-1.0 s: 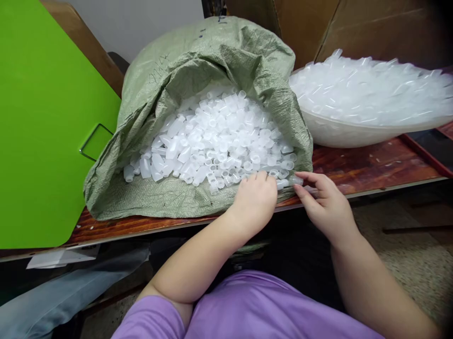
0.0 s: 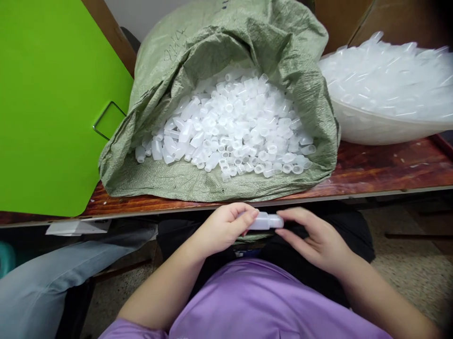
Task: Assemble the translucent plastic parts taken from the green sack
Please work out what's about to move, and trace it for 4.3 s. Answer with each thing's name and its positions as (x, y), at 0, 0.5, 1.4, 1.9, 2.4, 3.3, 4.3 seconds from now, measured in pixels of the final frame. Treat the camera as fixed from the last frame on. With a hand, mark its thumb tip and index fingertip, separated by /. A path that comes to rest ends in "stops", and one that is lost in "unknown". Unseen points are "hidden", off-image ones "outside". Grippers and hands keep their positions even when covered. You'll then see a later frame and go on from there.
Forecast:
translucent plastic tube: (259, 221) (253, 229) hidden hidden hidden hidden hidden
translucent plastic cap: (277, 221) (270, 230) hidden hidden hidden hidden hidden
translucent plastic tube: hidden hidden hidden hidden (214, 168) (252, 241) (252, 246)
translucent plastic cap: (298, 169) (298, 169) (297, 169) (308, 169) (298, 185) (271, 231) (271, 241)
left hand: (260, 214)/(259, 224) (259, 218)/(249, 236) (253, 228)/(255, 218) (204, 166)/(217, 159) (216, 176)/(220, 162) (253, 221)/(267, 250) (261, 223)/(265, 258)
right hand: (283, 228)/(276, 217) (272, 241)/(264, 224) (292, 174)/(297, 165) (304, 175)/(303, 164) unknown

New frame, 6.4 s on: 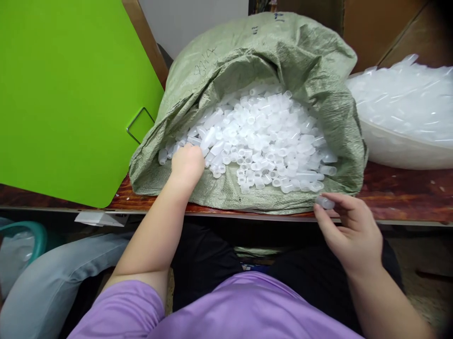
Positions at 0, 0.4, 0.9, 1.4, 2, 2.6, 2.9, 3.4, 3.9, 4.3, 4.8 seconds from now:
translucent plastic tube: hidden (247, 218) (261, 249) (265, 255) (267, 256) (261, 245) hidden hidden hidden hidden hidden
translucent plastic cap: (325, 202) (278, 211) (284, 250) (286, 261) (285, 259) (276, 246) hidden hidden hidden hidden hidden
translucent plastic tube: (306, 177) (306, 177) (306, 177) (306, 177) (306, 177) (306, 177) (306, 177) (315, 181) (325, 185) (323, 224) (288, 249)
translucent plastic cap: hidden hidden hidden hidden hidden hidden hidden (339, 194) (341, 191) (336, 225) (306, 254)
left hand: (200, 158)/(196, 157) (242, 224)/(245, 209) (270, 255)/(272, 254) (278, 266)/(277, 260) (278, 259)/(275, 260) (275, 253)/(268, 253) (271, 253)/(260, 230) (317, 186)/(312, 183) (317, 184)/(315, 179) (324, 229)/(328, 214) (300, 262)/(299, 249)
right hand: (314, 211)/(324, 194) (280, 221)/(276, 205) (293, 261)/(279, 251) (287, 252)/(278, 254) (286, 253)/(279, 255) (278, 253)/(273, 242) (318, 197)/(323, 186) (331, 199)/(337, 192) (337, 199)/(337, 185) (354, 241)/(343, 227) (311, 246)/(301, 251)

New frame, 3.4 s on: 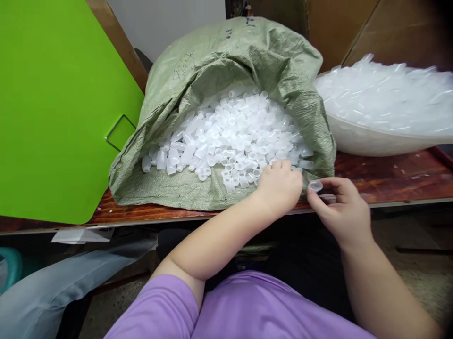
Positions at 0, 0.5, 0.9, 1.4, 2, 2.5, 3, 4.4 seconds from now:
translucent plastic tube: (296, 175) (303, 178) (302, 216) (272, 244) (257, 243) (252, 253) hidden hidden
translucent plastic cap: (316, 186) (317, 183) (313, 215) (290, 246) (269, 244) (263, 252) hidden hidden
left hand: (296, 180)/(292, 178) (295, 178)/(294, 173) (302, 220)/(306, 206) (283, 255)/(283, 242) (269, 258)/(265, 251) (264, 267)/(255, 261) (247, 248)/(250, 231) (247, 234)/(250, 214)
right hand: (309, 191)/(314, 184) (314, 191)/(313, 177) (330, 228)/(317, 217) (293, 238)/(286, 244) (274, 246)/(271, 246) (263, 254)/(259, 248) (297, 185)/(296, 177) (259, 228)/(252, 211)

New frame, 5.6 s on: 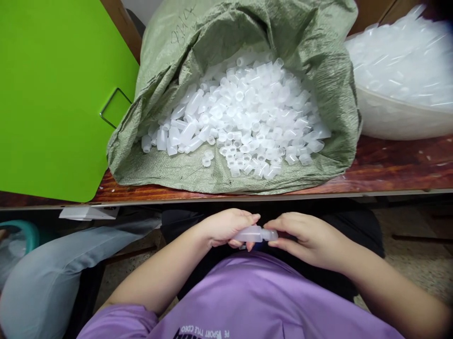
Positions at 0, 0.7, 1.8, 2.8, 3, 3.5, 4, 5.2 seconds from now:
translucent plastic tube: hidden hidden hidden (209, 159) (243, 192) (243, 209) (249, 213) (255, 220)
translucent plastic cap: hidden hidden hidden (276, 178) (273, 192) (265, 218) (273, 215) (269, 222)
left hand: (263, 216)/(260, 234) (260, 212)/(254, 228) (254, 213)/(251, 213) (216, 167)/(202, 137) (250, 197)/(236, 183) (250, 197)/(237, 205) (256, 206)/(249, 211) (257, 208)/(253, 219)
right hand: (275, 243)/(263, 234) (271, 235)/(265, 226) (279, 214)/(270, 208) (275, 189)/(275, 170) (270, 204)/(269, 187) (275, 232)/(261, 229) (277, 217)/(263, 215) (274, 214)/(277, 198)

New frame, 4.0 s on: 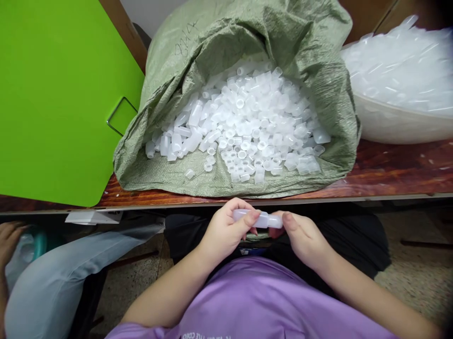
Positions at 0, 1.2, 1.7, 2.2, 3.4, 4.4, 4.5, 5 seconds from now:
translucent plastic cap: hidden hidden (314, 167) (339, 174) (263, 241) (268, 243) (268, 243) hidden
left hand: (258, 211)/(251, 216) (259, 213)/(255, 224) (235, 196)/(243, 199) (200, 140)/(196, 131) (255, 259)/(257, 254) (262, 259)/(259, 252) (260, 257)/(259, 252) (257, 239)/(250, 216)
right hand: (279, 223)/(265, 220) (277, 219)/(280, 202) (311, 170)/(316, 164) (323, 182)/(345, 162) (274, 255)/(258, 246) (270, 249)/(263, 240) (267, 247)/(262, 240) (316, 189)/(315, 180)

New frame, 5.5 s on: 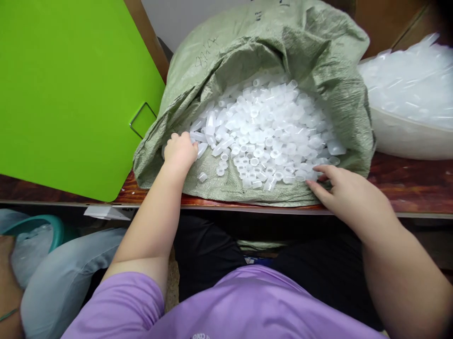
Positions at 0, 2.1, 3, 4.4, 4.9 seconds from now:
translucent plastic tube: hidden (266, 254) (266, 265) hidden hidden
translucent plastic cap: (314, 175) hidden (280, 266) hidden hidden
translucent plastic tube: hidden hidden hidden (187, 153) (197, 156)
translucent plastic cap: hidden hidden hidden (302, 175) (314, 183)
left hand: (198, 144)/(189, 139) (268, 235)/(259, 258) (274, 255)/(269, 273) (187, 155)/(185, 150) (196, 175)/(193, 161)

